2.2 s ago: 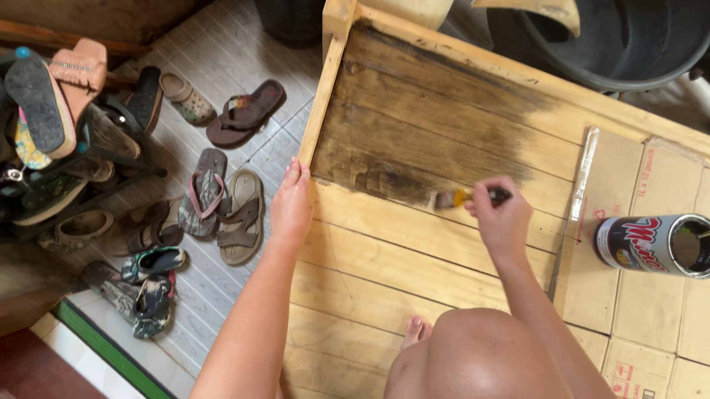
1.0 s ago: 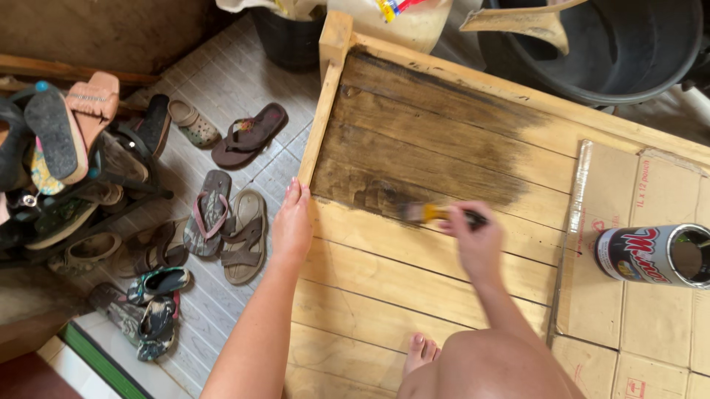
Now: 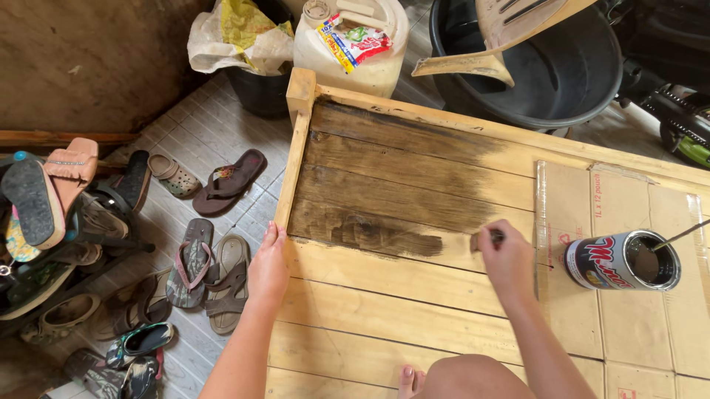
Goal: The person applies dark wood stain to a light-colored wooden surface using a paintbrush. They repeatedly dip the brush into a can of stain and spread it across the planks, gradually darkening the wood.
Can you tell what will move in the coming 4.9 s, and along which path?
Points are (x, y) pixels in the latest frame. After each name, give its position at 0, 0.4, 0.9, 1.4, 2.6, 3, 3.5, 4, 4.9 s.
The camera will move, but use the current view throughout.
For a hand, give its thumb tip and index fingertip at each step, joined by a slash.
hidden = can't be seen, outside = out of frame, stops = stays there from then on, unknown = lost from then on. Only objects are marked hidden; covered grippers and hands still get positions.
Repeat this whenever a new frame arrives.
paintbrush with yellow and black handle: (484, 241) (450, 235) (453, 229) (453, 228) (450, 213) (483, 221) (439, 306) (500, 242) (418, 230)
left hand: (273, 259)/(279, 227) (272, 258)/(279, 227) (272, 259)/(279, 228) (273, 260)/(280, 228) (294, 242)/(287, 225) (413, 188)/(414, 164) (638, 265)/(648, 251) (381, 196)/(396, 187) (292, 284)/(290, 252)
right hand: (478, 229)/(477, 235) (465, 220)/(465, 222) (470, 218)/(468, 220) (471, 215)/(469, 216) (468, 193)/(467, 196) (487, 207)/(488, 208) (431, 325)/(431, 318) (508, 232)/(509, 237) (410, 223)/(412, 224)

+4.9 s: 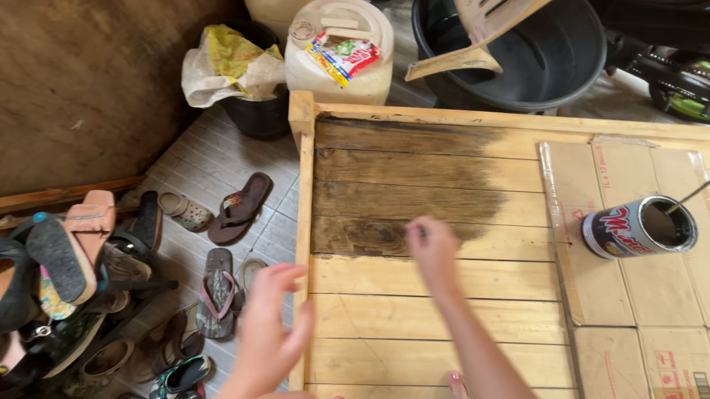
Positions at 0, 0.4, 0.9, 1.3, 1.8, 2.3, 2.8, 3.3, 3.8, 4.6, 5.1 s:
paintbrush with yellow and black handle: (420, 233) (397, 237) (356, 248) (441, 242) (472, 254) (508, 249) (553, 270) (423, 237) (428, 251) (511, 260) (498, 256)
left hand: (307, 307)/(301, 276) (325, 264)/(314, 235) (310, 263)/(301, 241) (338, 232)/(327, 198) outside outside (609, 254)/(616, 253) (378, 252)/(383, 229) (343, 250)/(342, 222) (329, 245)/(323, 219) (329, 245)/(321, 219)
right hand: (411, 228)/(413, 228) (401, 224)/(403, 225) (372, 233)/(371, 237) (449, 248)/(447, 248) (480, 272)/(478, 270) (524, 261)/(515, 261) (548, 258)/(544, 256) (428, 241)/(428, 242) (430, 249)/(433, 250) (523, 248)/(520, 251) (506, 245)/(503, 247)

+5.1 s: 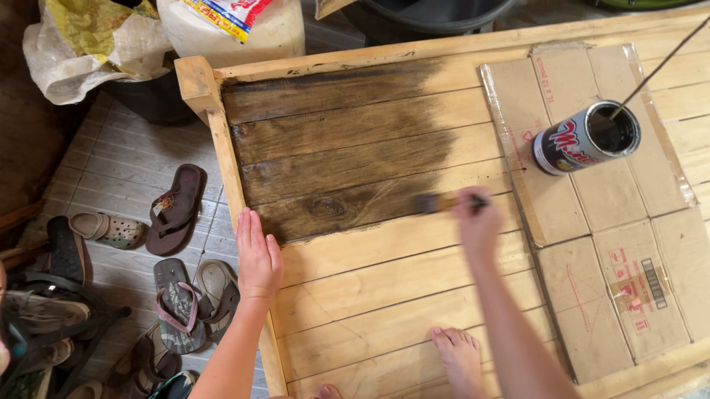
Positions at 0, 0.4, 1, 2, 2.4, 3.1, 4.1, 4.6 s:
paintbrush with yellow and black handle: (447, 202) (395, 203) (384, 201) (325, 200) (287, 198) (279, 224) (444, 189) (373, 189)
left hand: (270, 235)/(253, 209) (271, 236)/(255, 210) (270, 237)/(255, 212) (263, 257)/(245, 231) (263, 259)/(244, 233) stops
right hand: (453, 188)/(451, 191) (422, 190)/(418, 190) (406, 185)/(403, 186) (323, 193)/(326, 192) (319, 181)/(317, 182) (308, 195)/(309, 196) (432, 181)/(429, 182) (389, 170)/(387, 170)

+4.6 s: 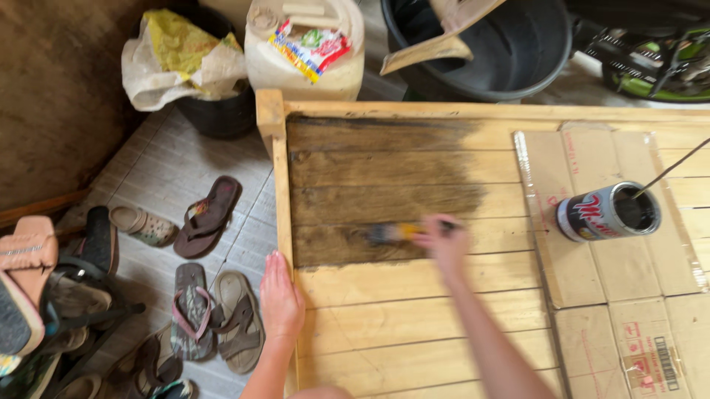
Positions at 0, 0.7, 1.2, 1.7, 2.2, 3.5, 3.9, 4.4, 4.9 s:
paintbrush with yellow and black handle: (408, 231) (628, 143) (688, 202) (701, 196) (701, 221) (687, 227) (601, 193) (370, 258) (359, 267)
left hand: (290, 283)/(278, 254) (331, 263)/(335, 231) (418, 296)/(450, 270) (403, 335)/(437, 299) (528, 290)/(547, 263) (545, 233)/(558, 210) (391, 257)/(398, 227) (291, 305)/(278, 285) (300, 307)/(288, 282)
right hand: (426, 216)/(423, 215) (666, 118)/(666, 120) (704, 187)/outside outside outside outside (654, 187)/(645, 192) (398, 239)/(394, 239) (373, 254)/(371, 253)

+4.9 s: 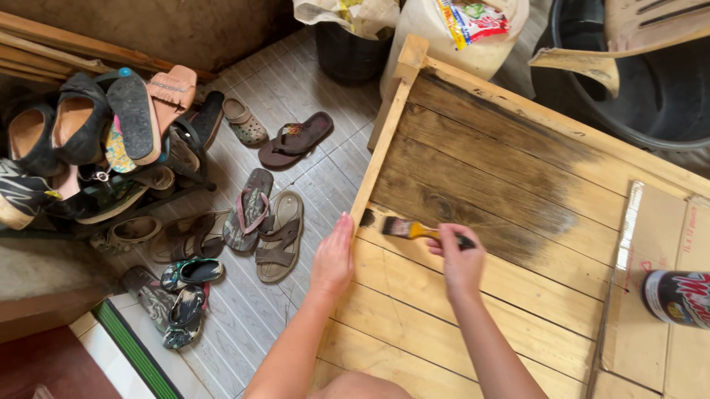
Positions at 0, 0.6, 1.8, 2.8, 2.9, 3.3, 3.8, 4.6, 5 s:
paintbrush with yellow and black handle: (417, 231) (402, 220) (400, 209) (397, 232) (405, 232) (387, 234) (400, 234) (394, 238) (399, 230)
right hand: (436, 224)/(433, 223) (437, 216)/(433, 217) (428, 205)/(425, 208) (415, 223)/(413, 224) (417, 228)/(414, 228) (414, 231)/(412, 231) (408, 233)/(406, 232) (401, 234)/(401, 235) (404, 239)/(406, 237)

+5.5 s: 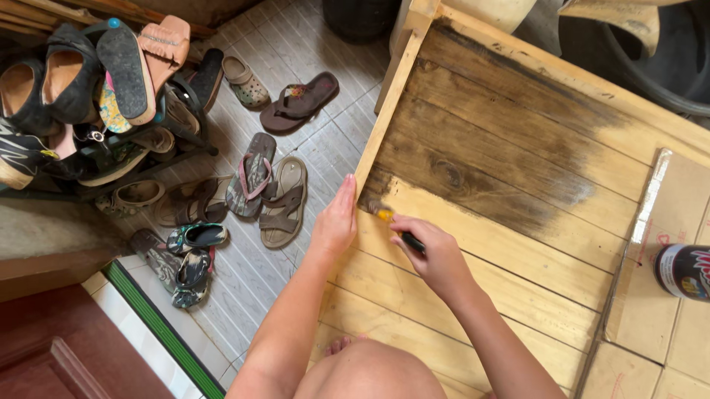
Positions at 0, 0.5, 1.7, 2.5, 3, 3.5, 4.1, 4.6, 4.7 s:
paintbrush with yellow and black handle: (386, 216) (382, 223) (405, 207) (496, 220) outside outside outside outside outside
left hand: (350, 205)/(350, 178) (349, 206)/(349, 179) (341, 208)/(345, 180) (347, 201)/(344, 180) (398, 210)/(407, 190) (520, 260)/(547, 255) (649, 313)/(664, 271) outside outside
right hand: (390, 246)/(391, 231) (387, 245)/(388, 233) (435, 196)/(436, 200) (532, 220)/(533, 222) outside outside outside outside outside

